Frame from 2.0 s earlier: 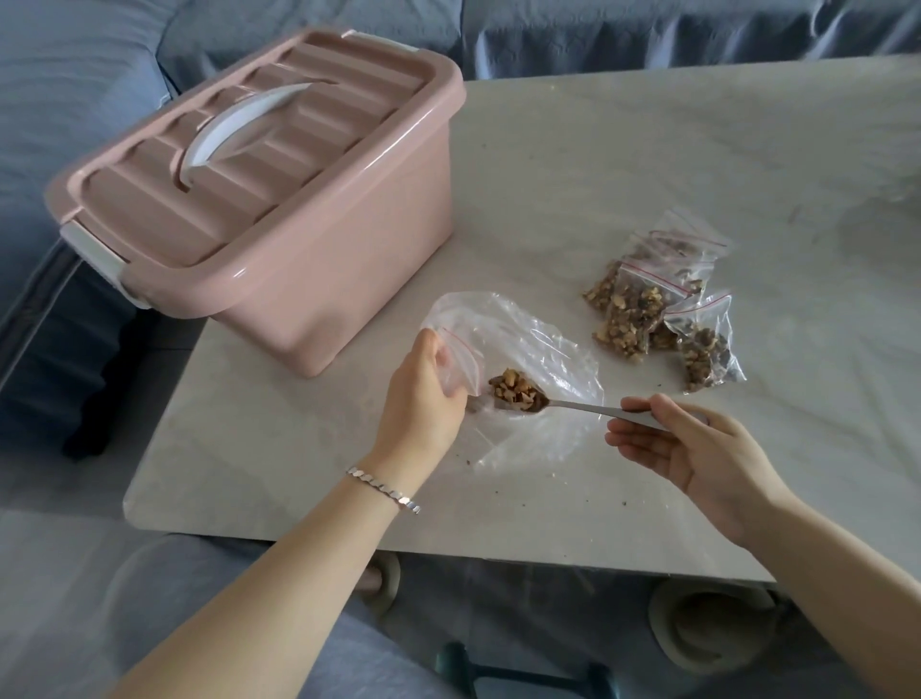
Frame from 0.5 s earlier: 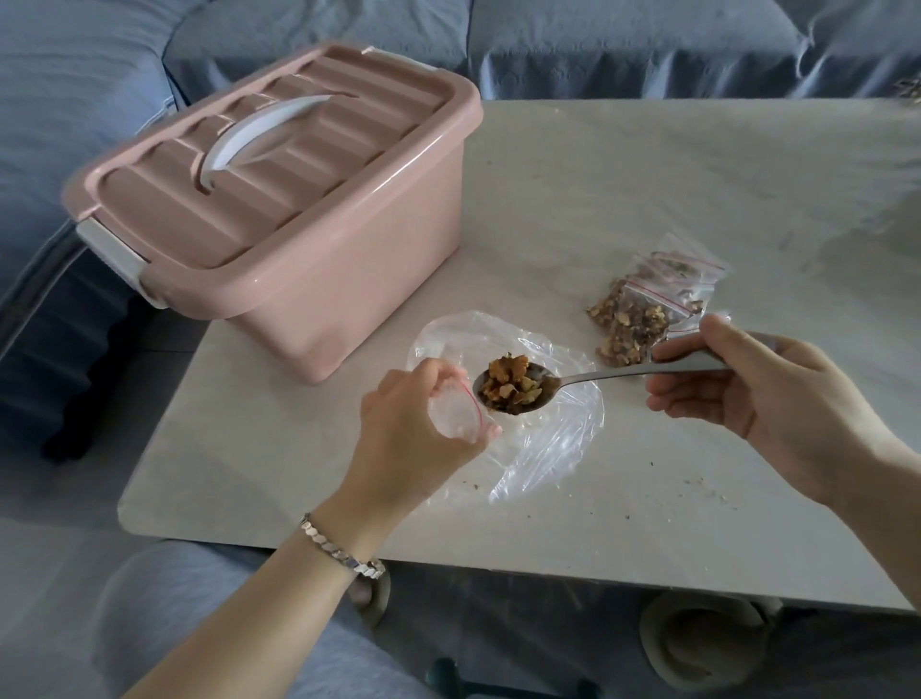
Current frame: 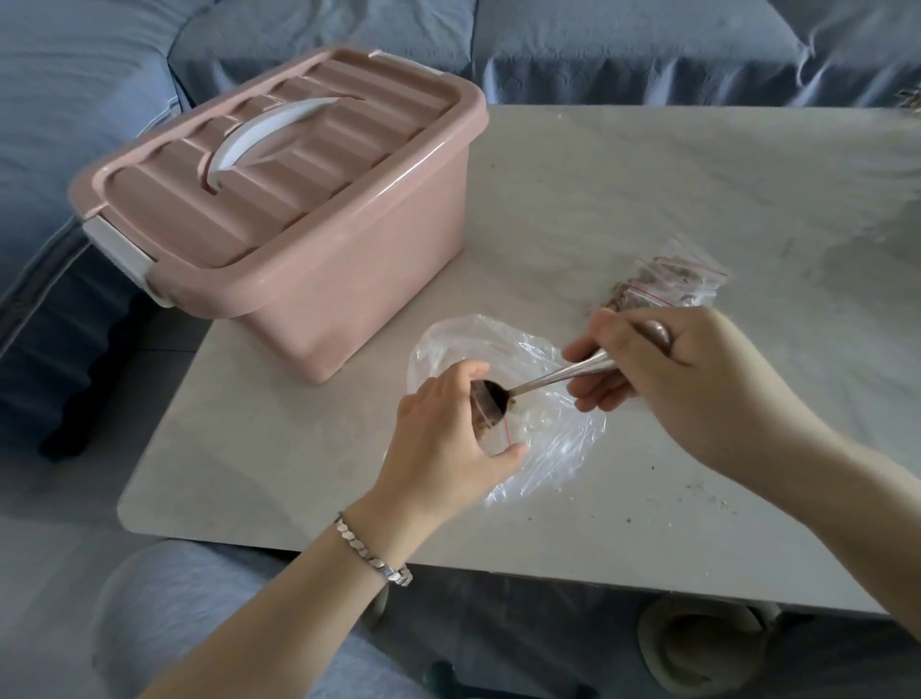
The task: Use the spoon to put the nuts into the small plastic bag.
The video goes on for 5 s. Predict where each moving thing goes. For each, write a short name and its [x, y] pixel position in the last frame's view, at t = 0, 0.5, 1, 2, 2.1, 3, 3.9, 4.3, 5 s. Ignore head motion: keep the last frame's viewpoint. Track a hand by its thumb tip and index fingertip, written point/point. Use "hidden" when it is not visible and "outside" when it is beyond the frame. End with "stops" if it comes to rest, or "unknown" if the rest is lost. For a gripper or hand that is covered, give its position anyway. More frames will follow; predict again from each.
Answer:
metal spoon: [554, 378] [598, 352] [591, 386] [592, 419] [595, 420] [585, 412] [626, 378] [617, 387] [640, 401]
large clear plastic bag: [518, 404] [518, 404] [518, 404] [528, 403] [529, 400] [530, 364] [530, 364] [530, 364] [565, 378]
small zip bag of nuts: [489, 421] [420, 398] hidden hidden hidden [447, 436] [398, 418] [388, 427] [388, 427]
left hand: [532, 432]/[491, 354] [447, 393]/[422, 355] [491, 408]/[418, 376] [473, 414]/[497, 393] [464, 412]/[487, 389] [501, 454]/[457, 381] [429, 423]/[403, 373] [518, 388]/[462, 334] [504, 387]/[514, 367]
right hand: [593, 310]/[565, 362] [670, 298]/[628, 339] [635, 375]/[607, 381] [661, 406]/[624, 421] [673, 409]/[634, 422] [682, 352]/[636, 394] [702, 342]/[660, 370] [683, 359]/[645, 381] [704, 390]/[665, 399]

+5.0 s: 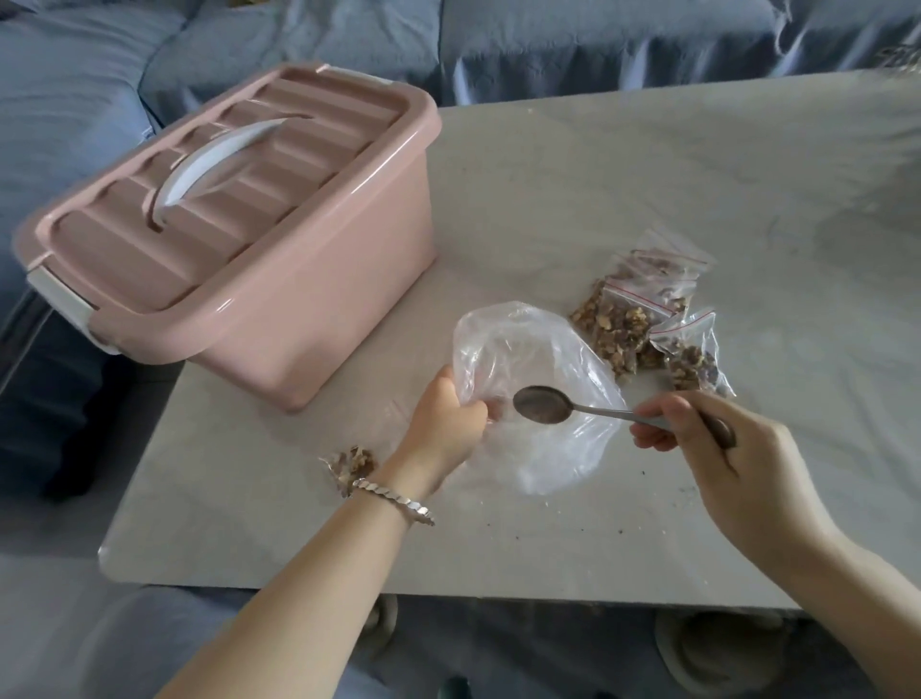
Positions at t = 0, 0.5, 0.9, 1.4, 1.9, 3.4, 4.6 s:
metal spoon: [612, 414] [593, 403] [591, 400] [564, 438] [560, 425] [563, 405] [581, 430]
large clear plastic bag: [535, 392] [545, 437] [536, 445] [516, 436] [503, 426] [488, 395] [483, 406]
left hand: [481, 401]/[491, 379] [492, 416]/[503, 382] [457, 421]/[496, 435] [463, 428]/[477, 381] [460, 412]/[453, 357] [447, 392]/[442, 357] [426, 400]/[444, 356]
right hand: [676, 399]/[638, 410] [627, 389]/[597, 399] [625, 379]/[599, 390] [592, 416]/[577, 434] [606, 400]/[580, 421] [621, 386]/[587, 404] [657, 413]/[616, 431]

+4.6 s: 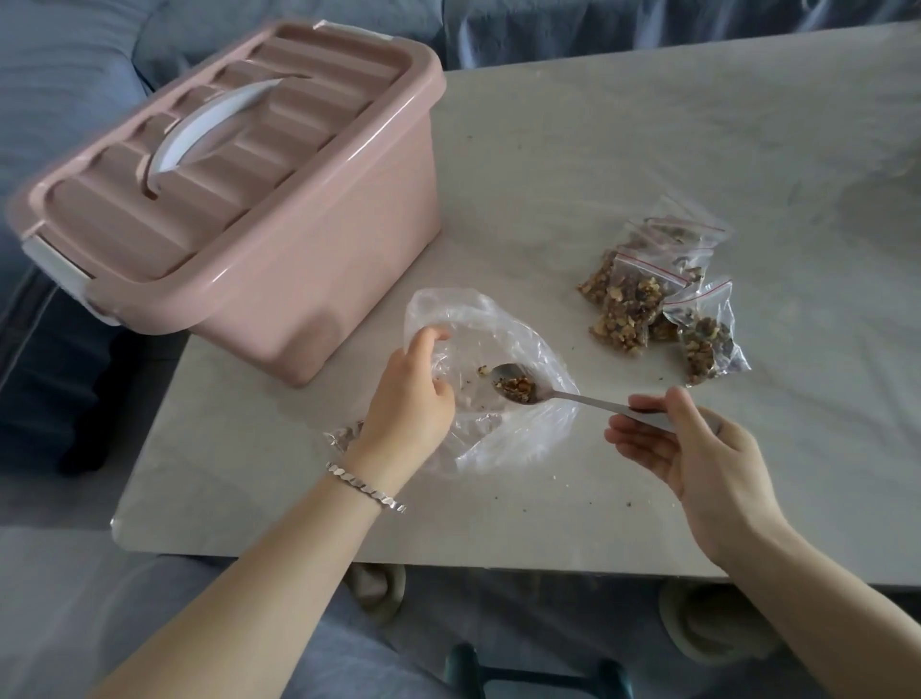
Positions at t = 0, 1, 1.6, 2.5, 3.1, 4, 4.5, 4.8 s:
metal spoon: [590, 402] [617, 409] [618, 434] [649, 372] [616, 356] [571, 330] [485, 381] [490, 382]
large clear plastic bag: [489, 379] [511, 384] [527, 416] [564, 359] [480, 378] stops
small zip bag of nuts: [347, 434] [347, 434] [347, 434] [347, 434] [388, 414] [386, 412] [393, 412] [388, 406]
left hand: [431, 374]/[449, 330] [476, 381]/[487, 326] [509, 441]/[493, 349] [536, 370]/[515, 300] [421, 434]/[379, 358] [466, 393]/[437, 370] [477, 390]/[435, 368] [472, 382]/[430, 365]
right hand: [669, 384]/[626, 403] [697, 384]/[654, 405] [687, 419]/[650, 433] [750, 353]/[695, 376] [711, 317]/[659, 352] [667, 261]/[617, 312] [532, 366]/[510, 388] [540, 388]/[525, 402]

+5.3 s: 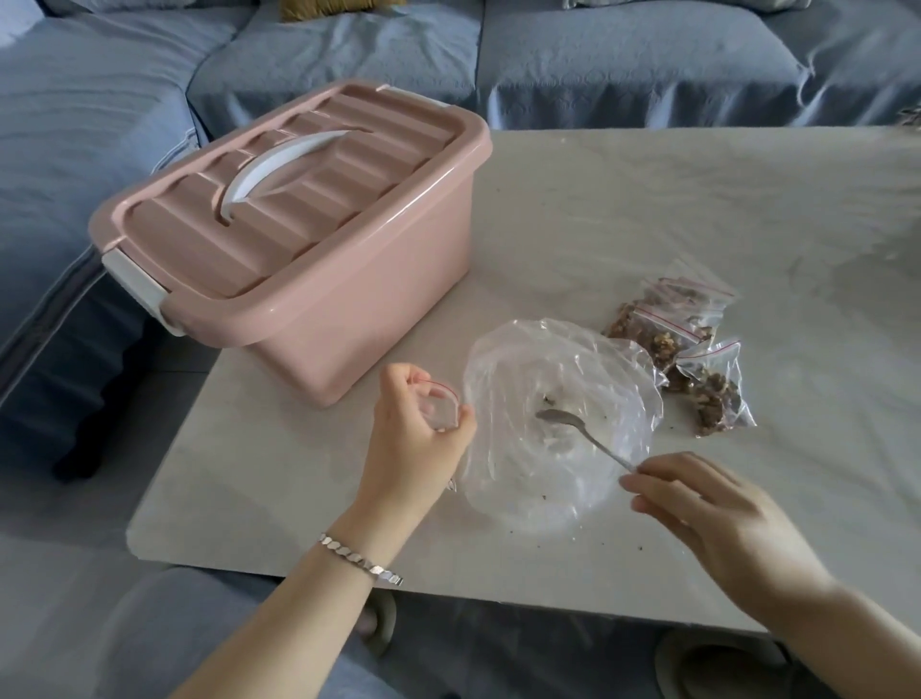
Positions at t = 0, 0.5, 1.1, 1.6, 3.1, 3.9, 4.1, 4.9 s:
metal spoon: [604, 448] [572, 422] [591, 432] stops
small zip bag of nuts: [439, 414] [468, 430] [534, 449] [581, 463] [617, 496] [648, 482] [773, 485] [865, 470]
small zip bag of nuts: [715, 386] [715, 386] [715, 386] [715, 386] [715, 386] [715, 386] [715, 386] [731, 414]
left hand: [468, 404]/[432, 383] [500, 424]/[462, 395] [584, 480]/[543, 396] [573, 458]/[560, 447] [607, 468]/[592, 474] [615, 452]/[621, 461] [640, 449]/[647, 456] [588, 457]/[605, 459]
right hand: [635, 484]/[625, 476] [610, 490]/[599, 458] [556, 443]/[554, 447] [613, 429]/[615, 411] [611, 476]/[691, 471] [631, 487]/[618, 455] [754, 432]/[751, 428] [713, 381]/[726, 362]

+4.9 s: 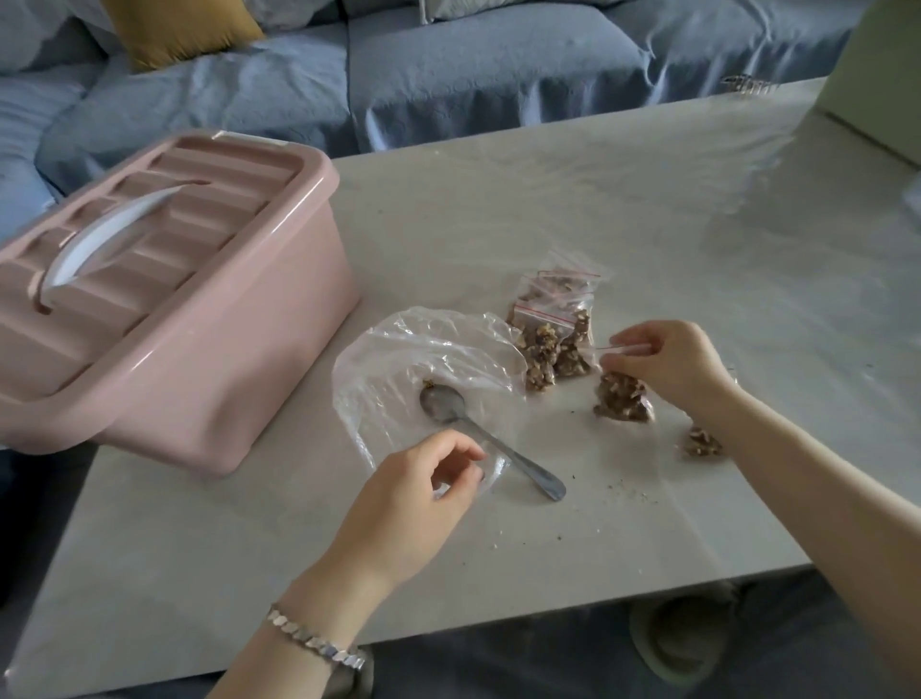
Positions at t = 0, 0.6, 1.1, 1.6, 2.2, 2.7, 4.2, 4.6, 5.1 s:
small zip bag of nuts: [623, 386] [500, 512] [488, 516] [485, 524] [490, 536] [488, 532] [658, 454] [666, 456] [666, 456]
small zip bag of nuts: [538, 346] [538, 346] [538, 346] [538, 346] [538, 346] [538, 346] [538, 346] [538, 346] [559, 359]
left hand: [479, 467]/[490, 468] [499, 488]/[519, 478] [473, 495]/[479, 487] [478, 503]/[487, 498] [485, 504]/[496, 502] [480, 505]/[489, 505] [516, 462]/[528, 462] [471, 479]/[482, 473] [459, 478]/[464, 463]
right hand: [595, 361]/[605, 340] [509, 490]/[505, 485] [512, 489]/[509, 491] [504, 502]/[500, 503] [496, 512]/[490, 511] [499, 507]/[503, 516] [679, 410]/[672, 412] [585, 326]/[595, 310] [570, 348]/[566, 340]

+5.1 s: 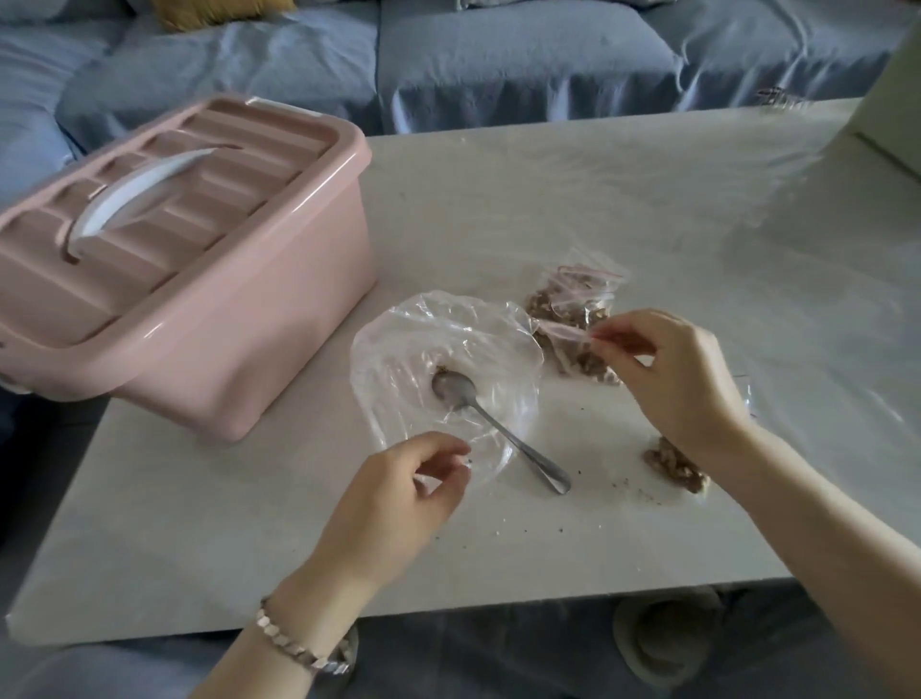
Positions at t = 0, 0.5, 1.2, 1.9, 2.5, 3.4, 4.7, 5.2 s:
small zip bag of nuts: [578, 353] [493, 512] [496, 506] [497, 502] [517, 517] [610, 463] [650, 420] [650, 420]
small zip bag of nuts: [589, 334] [589, 334] [589, 334] [589, 334] [589, 334] [589, 334] [521, 465] [511, 497]
left hand: [472, 462]/[479, 447] [486, 493]/[499, 483] [488, 482]/[486, 468] [487, 486]/[495, 475] [522, 501]/[513, 500] [511, 452]/[520, 455] [511, 482]/[508, 423] [503, 484]/[516, 479]
right hand: [591, 343]/[588, 335] [500, 493]/[497, 483] [507, 487]/[506, 491] [513, 488]/[511, 492] [513, 499]/[511, 510] [635, 427]/[637, 437] [530, 447]/[534, 445] [514, 494]/[508, 484]

